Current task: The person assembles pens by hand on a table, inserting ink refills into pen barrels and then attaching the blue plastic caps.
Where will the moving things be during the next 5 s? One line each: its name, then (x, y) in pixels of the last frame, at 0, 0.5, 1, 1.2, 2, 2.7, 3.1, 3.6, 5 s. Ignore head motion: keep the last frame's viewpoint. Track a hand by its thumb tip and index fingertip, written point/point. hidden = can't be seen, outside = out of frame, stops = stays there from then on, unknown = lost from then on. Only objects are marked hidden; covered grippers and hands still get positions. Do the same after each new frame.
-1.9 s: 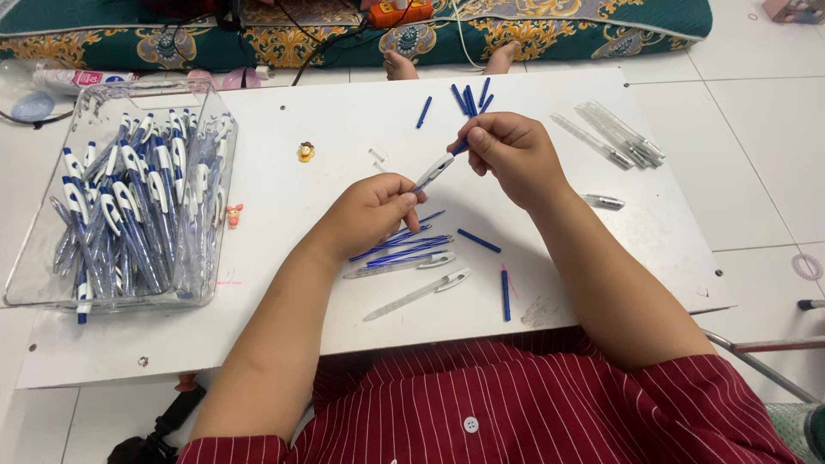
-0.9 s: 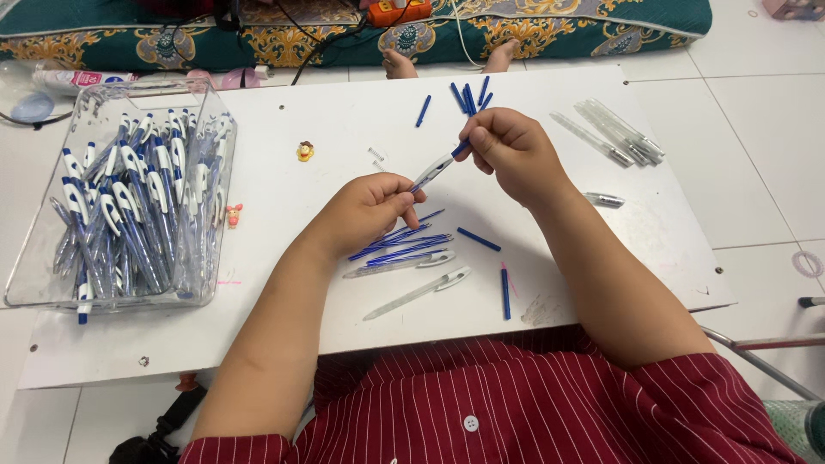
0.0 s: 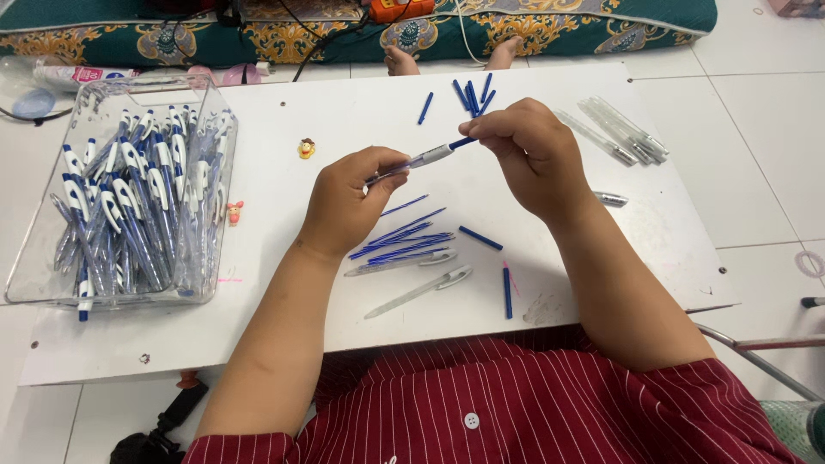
clear pen barrel with white clip: (410, 164) (425, 171) (428, 174) (428, 174) hidden hidden hidden hidden hidden
left hand: (402, 171)/(412, 161) (409, 179)/(424, 181) (409, 188)/(425, 194) (412, 190)/(425, 195) (65, 151)/(44, 153) (341, 139)/(345, 124) (351, 142)/(354, 129) (356, 144)/(359, 130) (399, 148)/(407, 143)
right hand: (484, 124)/(469, 129) (467, 142)/(455, 137) (464, 148)/(457, 156) (464, 147)/(457, 158) (502, 125)/(496, 115) (595, 133)/(598, 123) (587, 138)/(592, 125) (591, 132)/(594, 121) (540, 154)/(541, 148)

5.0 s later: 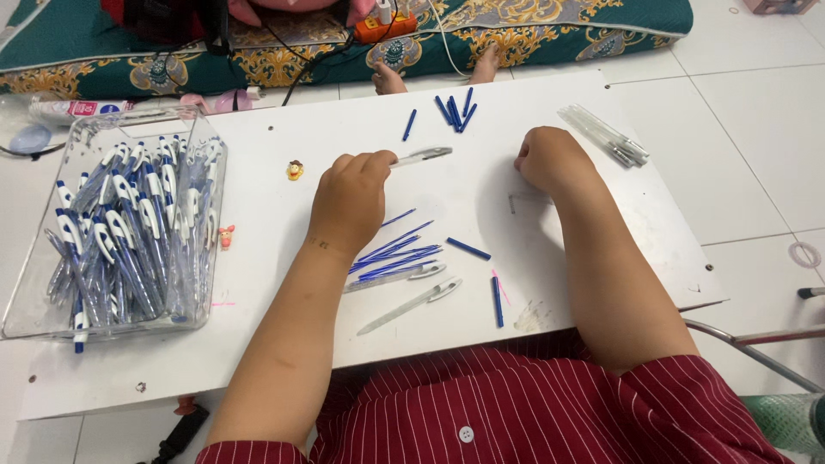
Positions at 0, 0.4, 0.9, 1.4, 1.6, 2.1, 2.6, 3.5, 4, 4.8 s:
clear pen barrel with white clip: (410, 159) (415, 162) (414, 158) (423, 159) (422, 159) (417, 156) (400, 149) (379, 132) (363, 124) (412, 162)
blue ink refill: (393, 219) (393, 219) (393, 219) (393, 219) (393, 219) (393, 219) (393, 219) (360, 234) (389, 203) (475, 112)
left hand: (380, 167)/(389, 161) (386, 174)/(394, 168) (389, 173)/(397, 167) (396, 178)/(404, 170) (396, 177)/(405, 169) (396, 172)/(404, 166) (377, 169)/(383, 163) (369, 165)/(381, 158) (351, 156)/(366, 153) (390, 185)/(402, 186)
right hand: (522, 164)/(523, 158) (516, 167)/(516, 160) (492, 159)/(490, 155) (476, 126)/(475, 118) (478, 122)/(476, 118) (452, 142)/(453, 136) (451, 235)/(443, 238) (387, 227)/(380, 220) (464, 136)/(448, 120) (471, 120)/(478, 109)

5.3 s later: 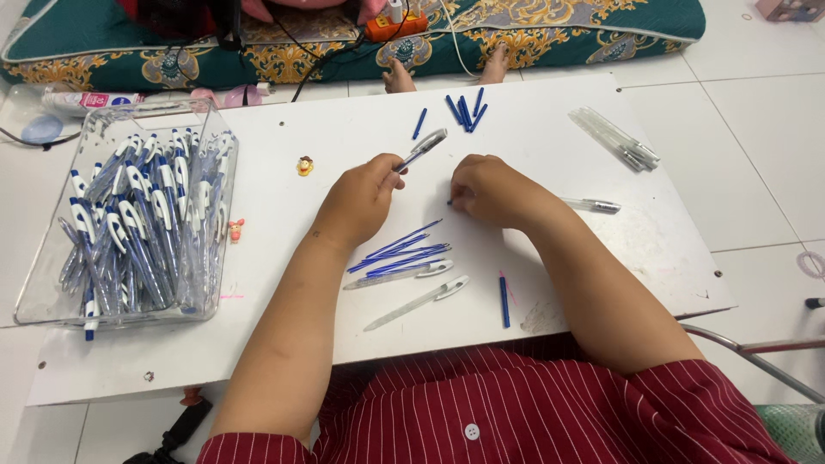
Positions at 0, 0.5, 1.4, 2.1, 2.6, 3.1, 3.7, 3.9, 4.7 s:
clear pen barrel with white clip: (412, 156) (421, 162) (425, 163) (425, 160) (425, 161) (424, 167) (346, 126) (156, 114) hidden
blue plastic cap: (452, 202) (463, 143) (472, 145) (468, 143) (468, 143) (466, 152) hidden hidden hidden
left hand: (392, 174)/(405, 171) (397, 178)/(413, 171) (402, 176)/(414, 168) (404, 171)/(414, 166) (403, 171)/(413, 167) (402, 175)/(413, 173) (324, 152)/(333, 136) (146, 155)/(146, 131) unknown
right hand: (459, 203)/(453, 201) (472, 139)/(464, 135) (485, 141)/(477, 129) (472, 133)/(468, 149) (486, 145)/(474, 138) (472, 141)/(465, 154) (494, 118)/(485, 126) (515, 112)/(512, 119) (584, 154)/(591, 145)

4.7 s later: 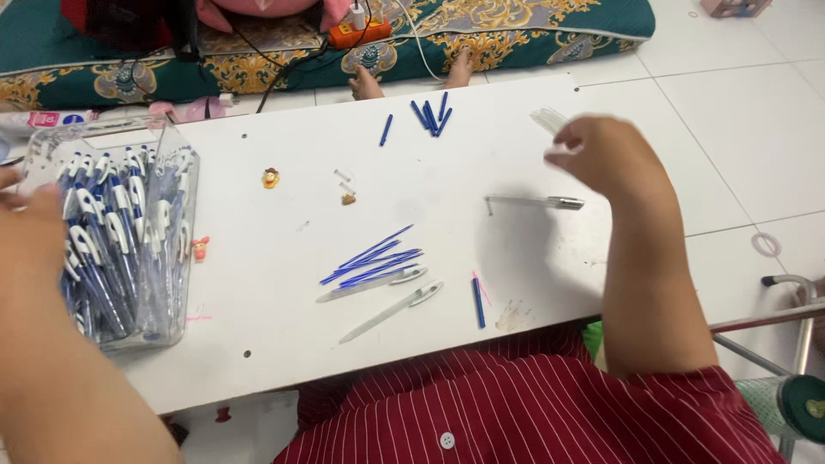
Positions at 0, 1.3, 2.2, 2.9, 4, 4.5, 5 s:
clear pen barrel with white clip: (535, 201) (410, 179) (416, 184) (377, 155) (413, 181) (403, 175) (397, 171)
small metal spring: (489, 206) (449, 174) hidden hidden hidden hidden hidden
blue ink refill: hidden hidden hidden (384, 232) (479, 115) hidden hidden
blue plastic cap: (478, 303) (478, 303) (478, 303) (478, 303) (478, 303) (478, 303) (450, 279)
right hand: (548, 156)/(555, 147) (451, 171)/(449, 168) (446, 162)/(438, 152) (422, 209)/(405, 207) (445, 151)/(442, 142) (455, 216)/(445, 202) (468, 269)/(450, 266)

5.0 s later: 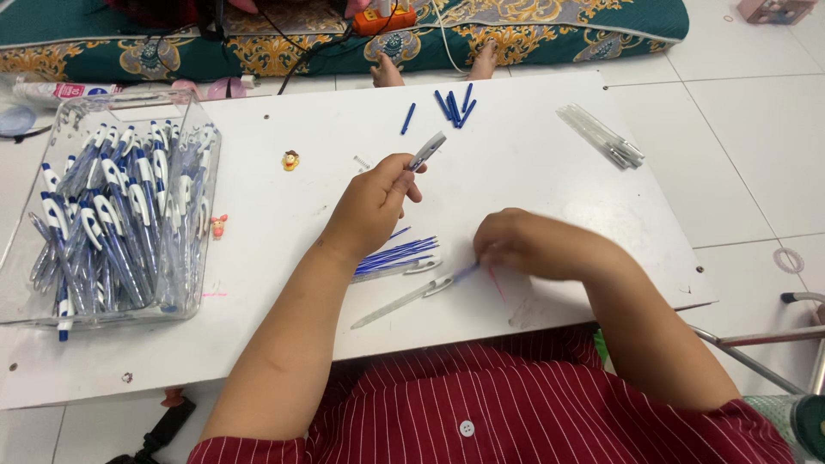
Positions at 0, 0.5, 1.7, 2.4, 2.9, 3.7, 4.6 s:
clear pen barrel with white clip: (418, 160) (426, 161) (436, 185) (439, 189) (414, 152) hidden hidden
blue plastic cap: (467, 271) (476, 138) (467, 168) hidden hidden hidden hidden
left hand: (404, 173)/(423, 171) (410, 173)/(428, 171) (419, 191)/(436, 185) (424, 196)/(438, 189) (393, 173)/(404, 158) (58, 220)/(55, 187) (293, 178)/(291, 159)
right hand: (485, 261)/(467, 258) (502, 132)/(495, 122) (464, 148)/(470, 180) (465, 140)/(475, 193) (502, 117)/(473, 170) (499, 156)/(502, 150) (583, 150)/(582, 143)

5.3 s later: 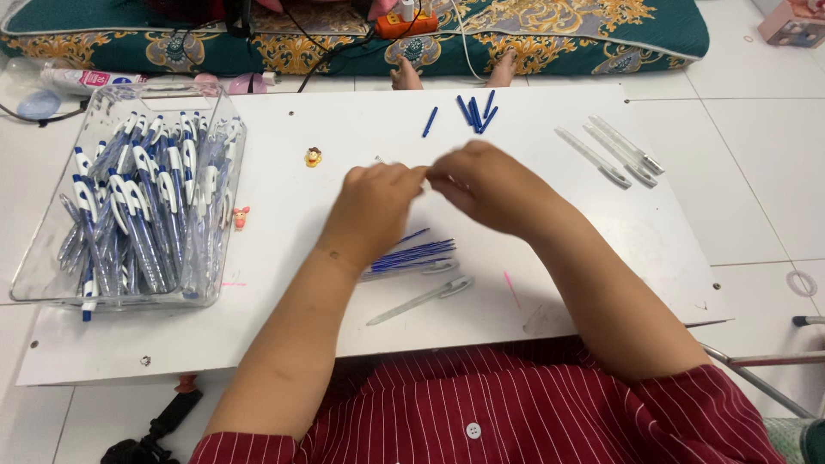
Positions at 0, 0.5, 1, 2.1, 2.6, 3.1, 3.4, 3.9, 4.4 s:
clear pen barrel with white clip: (424, 180) (347, 119) (348, 122) (402, 153) (398, 148) (385, 144) (386, 139) (409, 153) (393, 152)
small metal spring: (387, 174) (387, 174) (385, 177) (442, 129) hidden hidden hidden hidden hidden
blue ink refill: (405, 238) (405, 238) (405, 238) (405, 238) (405, 238) (379, 247) (412, 136) (492, 94) hidden
left hand: (404, 188)/(424, 172) (336, 149)/(341, 135) (340, 149)/(340, 136) (375, 170)/(395, 158) (374, 166)/(390, 156) (368, 162)/(377, 149) (368, 162)/(379, 150) (386, 172)/(397, 166) (381, 171)/(392, 161)
right hand: (443, 184)/(436, 176) (408, 182)/(401, 171) (396, 174)/(393, 172) (454, 125)/(443, 123) (429, 129)/(428, 127) (401, 234)/(395, 231) (433, 164)/(416, 154) (472, 110)/(482, 101) (444, 128)/(434, 110)

